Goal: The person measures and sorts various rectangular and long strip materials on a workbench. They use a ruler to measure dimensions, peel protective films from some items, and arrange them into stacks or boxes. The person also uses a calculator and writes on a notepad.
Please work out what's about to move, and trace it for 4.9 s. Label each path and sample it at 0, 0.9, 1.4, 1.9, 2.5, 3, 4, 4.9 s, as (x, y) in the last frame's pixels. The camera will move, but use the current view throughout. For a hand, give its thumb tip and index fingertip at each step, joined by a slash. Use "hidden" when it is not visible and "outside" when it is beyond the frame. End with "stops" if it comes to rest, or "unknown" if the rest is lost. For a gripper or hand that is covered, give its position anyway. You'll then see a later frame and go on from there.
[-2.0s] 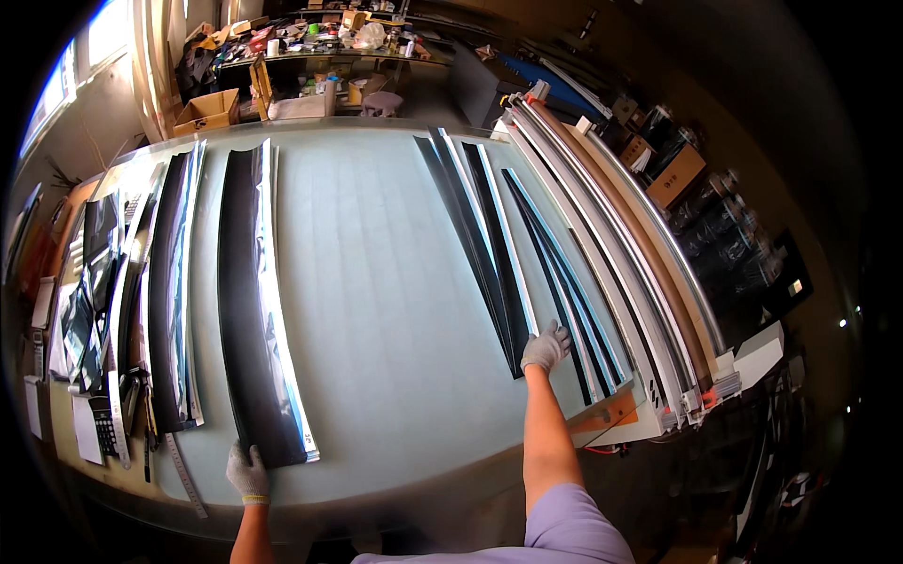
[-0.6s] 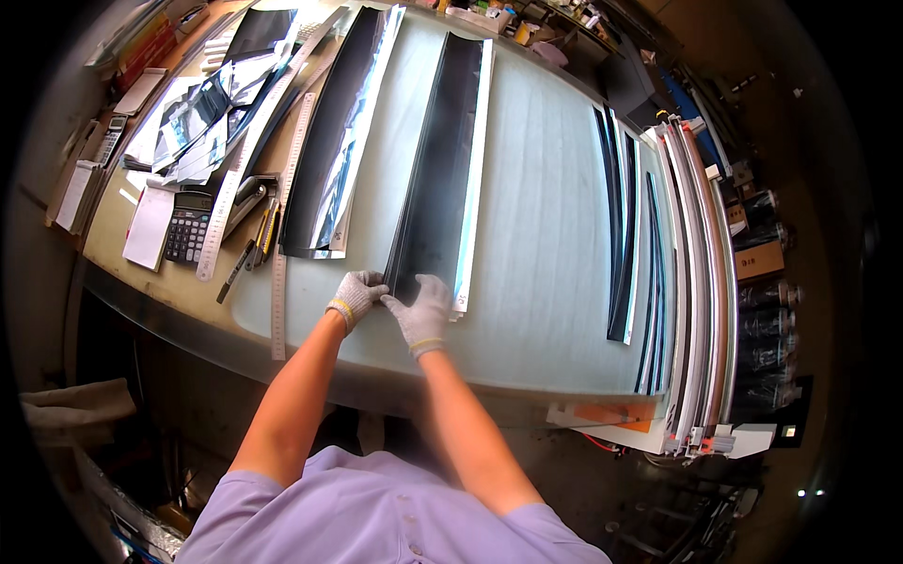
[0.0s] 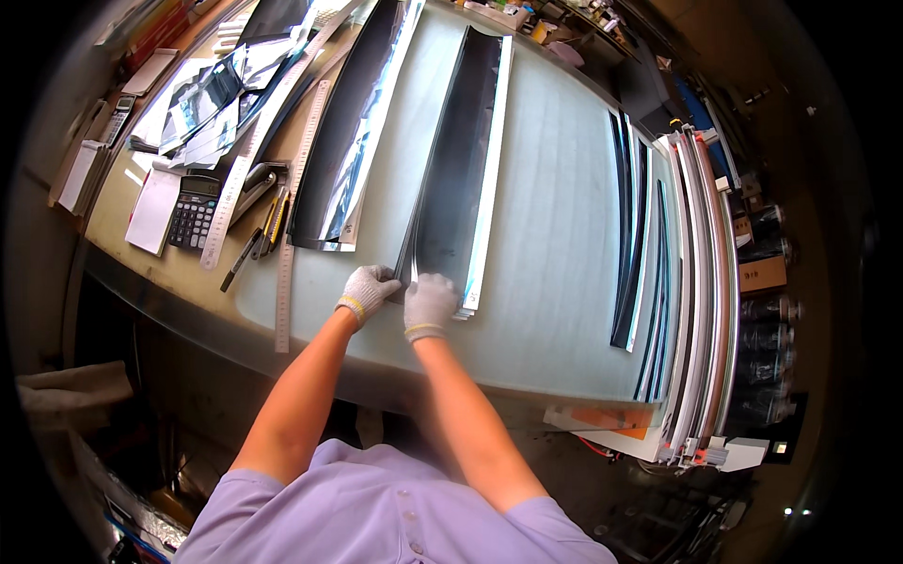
left hand: (397, 284)/(393, 279) (398, 277)/(398, 277) (404, 280)/(403, 279) (407, 278)/(404, 278) (314, 320)/(301, 292) (322, 318)/(307, 289) (290, 297)/(282, 311) (163, 275)/(157, 285)
right hand: (413, 285)/(422, 285) (411, 292)/(420, 267) (400, 298)/(421, 273) (408, 302)/(423, 279) (412, 302)/(426, 277) (412, 300)/(430, 276) (424, 357)/(427, 362) (419, 346)/(424, 361)

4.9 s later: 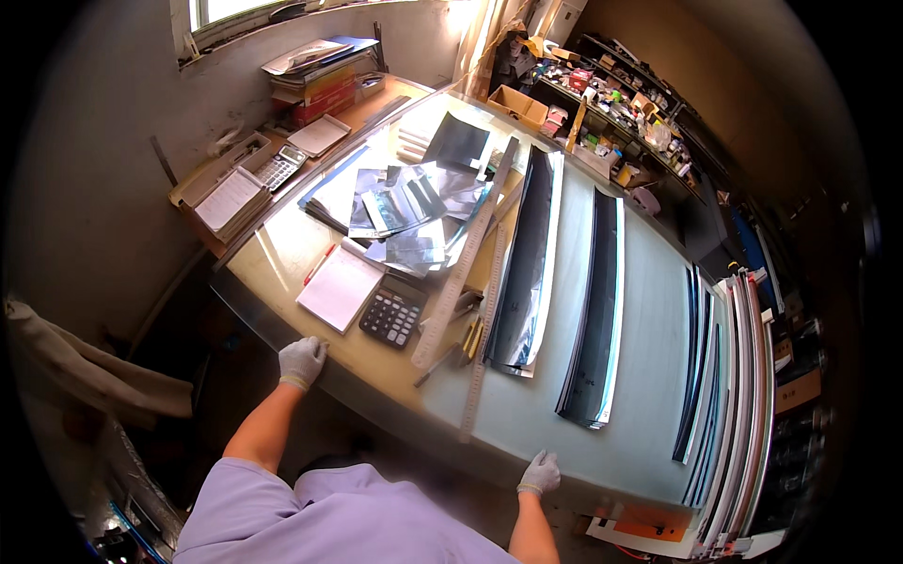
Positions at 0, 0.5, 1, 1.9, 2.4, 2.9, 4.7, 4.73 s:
left hand: (328, 346)/(317, 353) (329, 345)/(317, 351) (328, 344)/(316, 350) (321, 340)/(309, 347) (320, 338)/(309, 346) (321, 338)/(308, 345) (305, 329)/(296, 337) (300, 327)/(292, 336)
right hand: (544, 452)/(544, 464) (517, 451)/(517, 463) (519, 450)/(517, 462) (512, 449)/(510, 461) (513, 450)/(509, 461) (513, 448)/(510, 461) (548, 429)/(550, 437) (555, 422)/(561, 429)

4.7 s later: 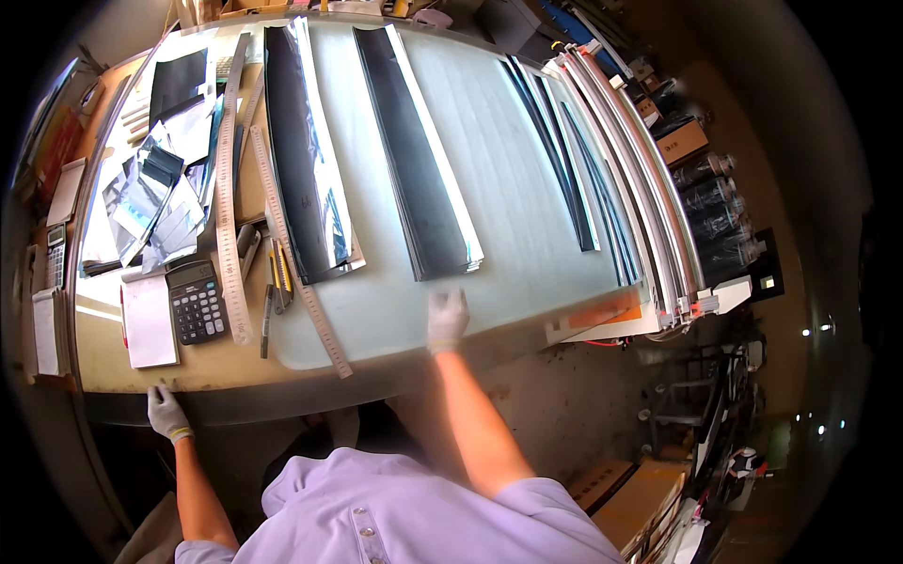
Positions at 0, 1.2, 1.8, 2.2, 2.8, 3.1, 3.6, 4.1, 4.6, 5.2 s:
left hand: (160, 380)/(163, 392) (412, 281)/(411, 282) (413, 281)/(412, 282) stops
right hand: (430, 292)/(442, 295) (439, 261)/(442, 245) (425, 285)/(433, 251) (423, 287)/(436, 250) (421, 284)/(434, 249) (436, 267)/(445, 263) (429, 267)/(443, 263) (430, 264)/(437, 256) (424, 271)/(433, 262) (435, 267)/(449, 262)

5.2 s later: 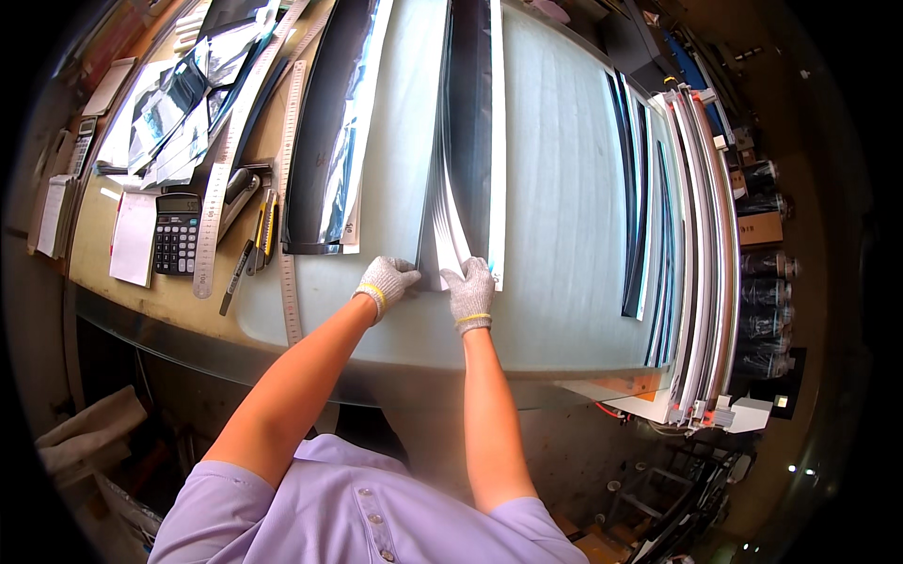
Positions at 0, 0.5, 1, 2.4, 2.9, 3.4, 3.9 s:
stack of long dark film strips with white edge: (471, 134) (471, 134) (471, 134) (469, 134) (470, 133) (465, 130) (476, 106)
left hand: (418, 273)/(418, 273) (418, 273)/(418, 272) (417, 275)/(419, 273) (421, 283)/(427, 273) (424, 280)/(428, 272) (409, 275)/(416, 260) (295, 305)/(287, 296)
right hand: (444, 273)/(462, 273) (445, 266)/(461, 258) (433, 274)/(447, 270) (438, 271)/(444, 269) (445, 270)/(461, 271) (432, 278)/(439, 255) (439, 242)/(454, 223)

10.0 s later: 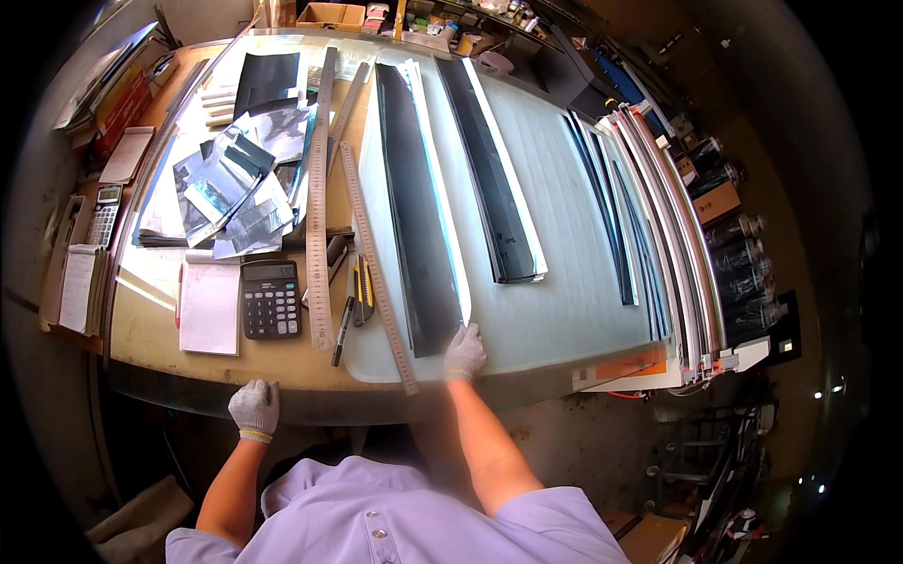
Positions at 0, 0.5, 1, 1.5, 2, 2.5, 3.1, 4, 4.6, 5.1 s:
left hand: (274, 383)/(265, 395) (273, 383)/(264, 395) (272, 382)/(264, 394) (339, 389)/(329, 398) (421, 357)/(401, 329) (414, 346)/(407, 328) (417, 348)/(405, 331) (407, 332)/(408, 331) (416, 334)/(417, 334) (413, 332)/(418, 333)
right hand: (462, 326)/(469, 330) (462, 327)/(468, 332) (483, 326)/(478, 328) (421, 336)/(436, 324) (447, 331)/(446, 319) (419, 341)/(433, 328) (429, 332)/(441, 333) (436, 339)/(445, 337) (434, 334)/(435, 324) (432, 336)/(442, 335)

